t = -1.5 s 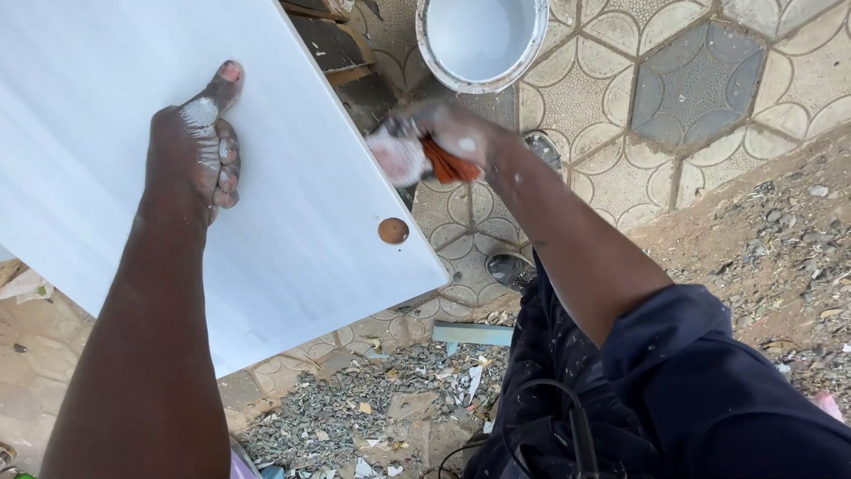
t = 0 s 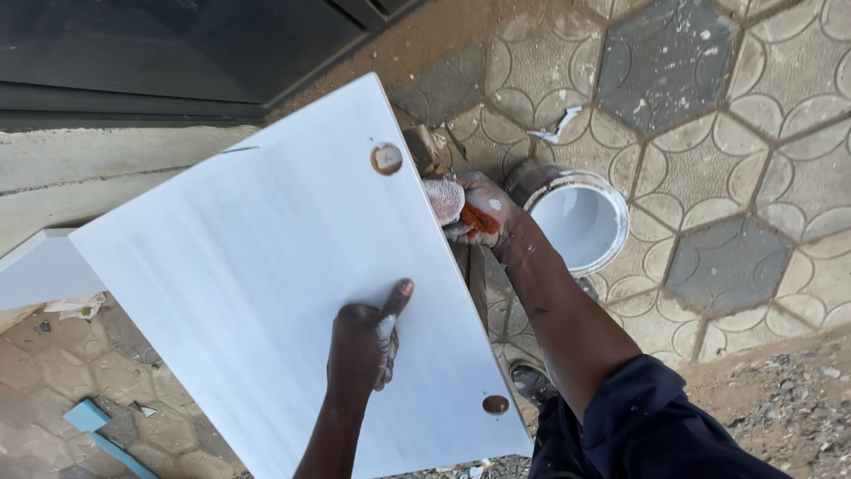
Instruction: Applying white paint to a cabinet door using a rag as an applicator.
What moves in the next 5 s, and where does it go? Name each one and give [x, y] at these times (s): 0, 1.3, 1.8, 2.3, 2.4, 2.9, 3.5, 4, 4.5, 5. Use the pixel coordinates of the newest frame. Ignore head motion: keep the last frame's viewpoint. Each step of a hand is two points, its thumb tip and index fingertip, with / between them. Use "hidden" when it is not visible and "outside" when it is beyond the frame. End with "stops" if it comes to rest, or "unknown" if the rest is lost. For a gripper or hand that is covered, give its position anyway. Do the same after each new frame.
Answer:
white cabinet door: [295, 293] [316, 268] [321, 285] [318, 339] [311, 352] [276, 409] [250, 395] [260, 370] [304, 341] [304, 341]
paint-soaked orange rag: [455, 208] [532, 374] [513, 327] [573, 474] outside outside [451, 242] [555, 288] [587, 254] [571, 235]
left hand: [413, 281]/[382, 352] [407, 291]/[410, 338] [407, 296]/[412, 343] [394, 308]/[401, 357] [391, 312]/[399, 360] [337, 318]/[347, 369] [233, 291]/[268, 316] [234, 290]/[271, 313] [588, 368]/[601, 382] [529, 316]/[484, 293]
right hand: [447, 185]/[431, 207] [518, 362]/[514, 355] [511, 311]/[492, 301] [559, 461]/[534, 452] outside/[513, 472] outside/[521, 432] [446, 214]/[408, 219] [567, 270]/[528, 243] [592, 255]/[594, 238] [571, 242]/[573, 224]

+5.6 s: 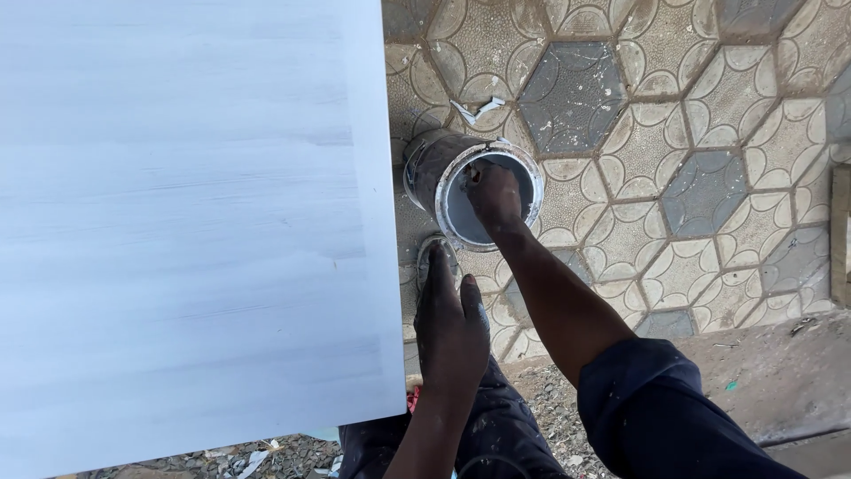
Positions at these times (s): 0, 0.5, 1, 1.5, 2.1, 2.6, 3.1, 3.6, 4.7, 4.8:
white cabinet door: [133, 180] [133, 180] [133, 180] [133, 180] [133, 180] [177, 153] [152, 87] [161, 96] outside outside
paint-soaked orange rag: [475, 176] [484, 197] [474, 228] [484, 217] [523, 252] [421, 288] [427, 256] [432, 417] [399, 128] [413, 291]
left hand: [465, 282]/[440, 247] [451, 260]/[433, 234] [446, 253]/[439, 236] [448, 260]/[446, 243] [468, 342]/[474, 313] [343, 131]/[282, 204] [305, 83]/[260, 145] [288, 86]/[224, 168] [302, 62]/[226, 137] [297, 70]/[224, 143]
right hand: [471, 181]/[470, 179] [492, 188]/[483, 189] [475, 222]/[471, 224] [485, 215]/[485, 202] [539, 244]/[520, 223] [429, 279]/[427, 273] [443, 255]/[425, 257] [430, 416]/[431, 418] [410, 136]/[408, 121] [416, 306]/[414, 303]

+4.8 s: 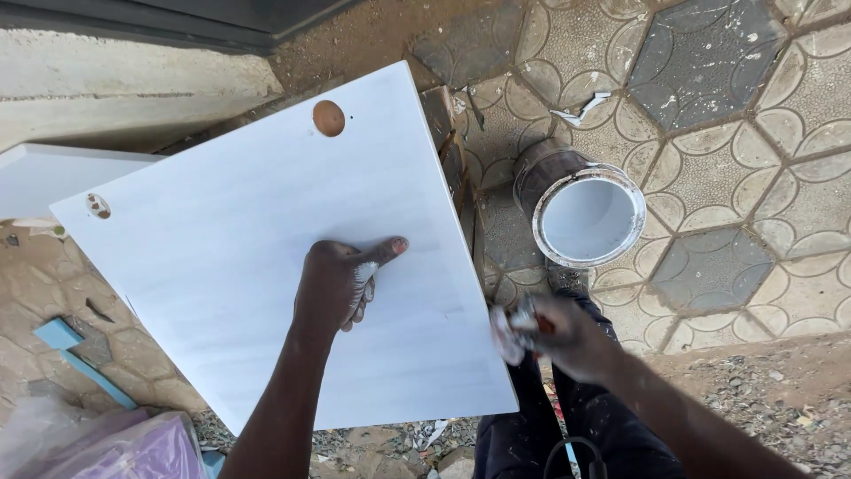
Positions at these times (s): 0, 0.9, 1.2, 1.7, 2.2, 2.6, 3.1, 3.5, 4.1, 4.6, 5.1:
white cabinet door: [299, 263] [286, 242] [287, 234] [297, 244] [281, 225] [296, 236] [297, 259] [286, 225] [305, 228] [345, 265] [345, 265]
paint-soaked orange rag: [512, 331] [474, 342] [518, 454] [462, 74] [513, 340] [555, 290] [444, 116] [506, 312] [590, 307] [571, 195] [581, 224]
left hand: [407, 236]/[380, 287] [401, 254]/[373, 306] [405, 259]/[392, 283] [405, 241]/[363, 300] [400, 238]/[373, 292] [401, 240]/[373, 295] [400, 238]/[355, 298] [400, 241]/[372, 299] [380, 257]/[370, 329] [589, 382]/[591, 366] [577, 323]/[573, 303]
right hand: [514, 343]/[514, 339] [484, 349]/[480, 351] [520, 469]/[527, 463] [466, 56]/[478, 54] [517, 348]/[518, 336] [566, 283]/[552, 264] [443, 97]/[421, 81] [503, 299]/[484, 288] [597, 304]/[593, 306] [573, 206]/[570, 199] [590, 205]/[587, 213]

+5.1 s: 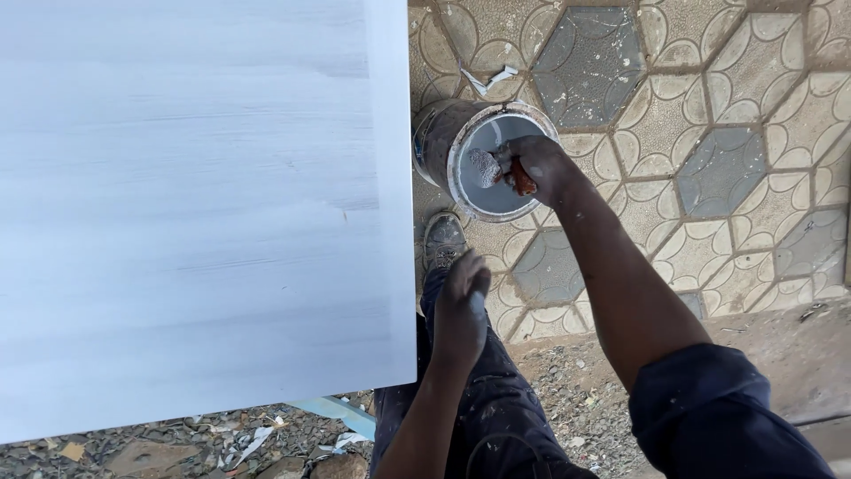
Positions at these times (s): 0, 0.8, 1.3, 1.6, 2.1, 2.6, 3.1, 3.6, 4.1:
white cabinet door: [140, 153] [140, 153] [140, 153] [140, 153] [12, 87] [67, 126] [70, 122] [60, 110] [21, 42]
paint-soaked orange rag: [492, 169] [521, 192] [521, 193] [497, 75] [441, 196] outside [457, 190] outside [403, 190]
left hand: [489, 269]/[480, 251] [438, 227]/[465, 217] [500, 320]/[508, 322] [371, 167]/[391, 235] outside/[205, 74] outside/[211, 82] outside/[220, 60] outside/[216, 50] outside/[222, 92]
right hand: [506, 149]/[501, 158] [532, 179]/[528, 185] [528, 186]/[532, 177] [506, 72]/[519, 57] [451, 195]/[443, 189] outside [457, 161]/[440, 156] outside [399, 163]/[379, 143]

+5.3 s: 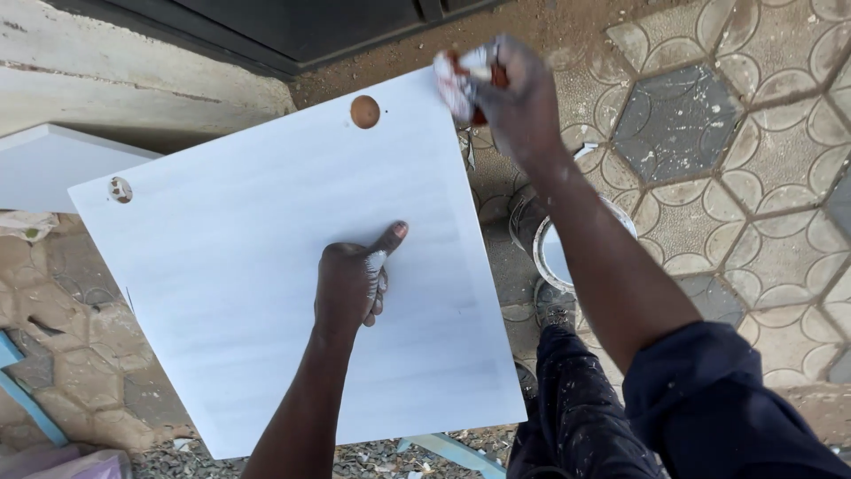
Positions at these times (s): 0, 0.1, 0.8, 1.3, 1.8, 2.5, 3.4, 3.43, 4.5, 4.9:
white cabinet door: [306, 266] [292, 260] [304, 288] [307, 266] [306, 251] [327, 286] [314, 327] [317, 320] [349, 308] [349, 308]
paint-soaked orange rag: [459, 85] [440, 19] [521, 439] [492, 65] [483, 174] [529, 473] [528, 333] [522, 352] [563, 242] [564, 222]
left hand: [406, 225]/[373, 284] [403, 224]/[367, 279] [400, 238]/[385, 267] [404, 231]/[378, 280] [402, 225]/[373, 284] [397, 246]/[389, 291] [299, 241]/[323, 269] [296, 244]/[320, 270] [621, 384]/[630, 383] [593, 339]/[579, 321]
right hand: [460, 79]/[470, 72] [441, 30]/[440, 8] [526, 449]/[536, 452] [507, 55]/[503, 65] [474, 161]/[458, 158] [531, 454]/[510, 443] [536, 317]/[515, 286] [527, 333]/[505, 302] [568, 246]/[566, 252] [565, 231]/[569, 226]

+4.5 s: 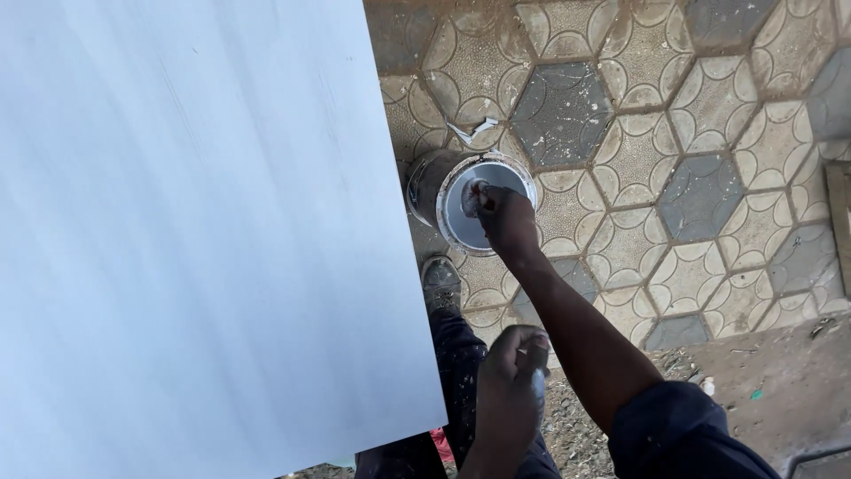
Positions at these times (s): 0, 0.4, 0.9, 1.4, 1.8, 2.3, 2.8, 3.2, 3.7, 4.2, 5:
white cabinet door: [153, 200] [153, 200] [153, 200] [153, 200] [153, 200] [153, 200] [186, 232] [206, 195] [202, 205] [176, 192] [147, 158]
paint-soaked orange rag: [475, 200] [471, 186] [478, 208] [493, 221] [476, 222] [522, 272] [453, 325] [459, 371] [466, 392] [420, 187] [426, 217]
left hand: [540, 343]/[547, 342] [504, 300]/[488, 283] [486, 287]/[456, 264] [500, 287]/[464, 258] [490, 276]/[457, 258] [537, 387]/[538, 387] [333, 213]/[318, 238] [351, 192]/[318, 262] [340, 195]/[304, 267] [328, 194]/[295, 263] [322, 179]/[283, 252]
right hand: [480, 204]/[477, 211] [472, 195]/[476, 191] [495, 194]/[482, 193] [492, 206]/[489, 210] [474, 219]/[476, 218] [545, 276]/[511, 248] [463, 325]/[464, 314] [463, 363]/[458, 360] [471, 367]/[456, 365] [424, 186]/[426, 175] [423, 209]/[424, 199]

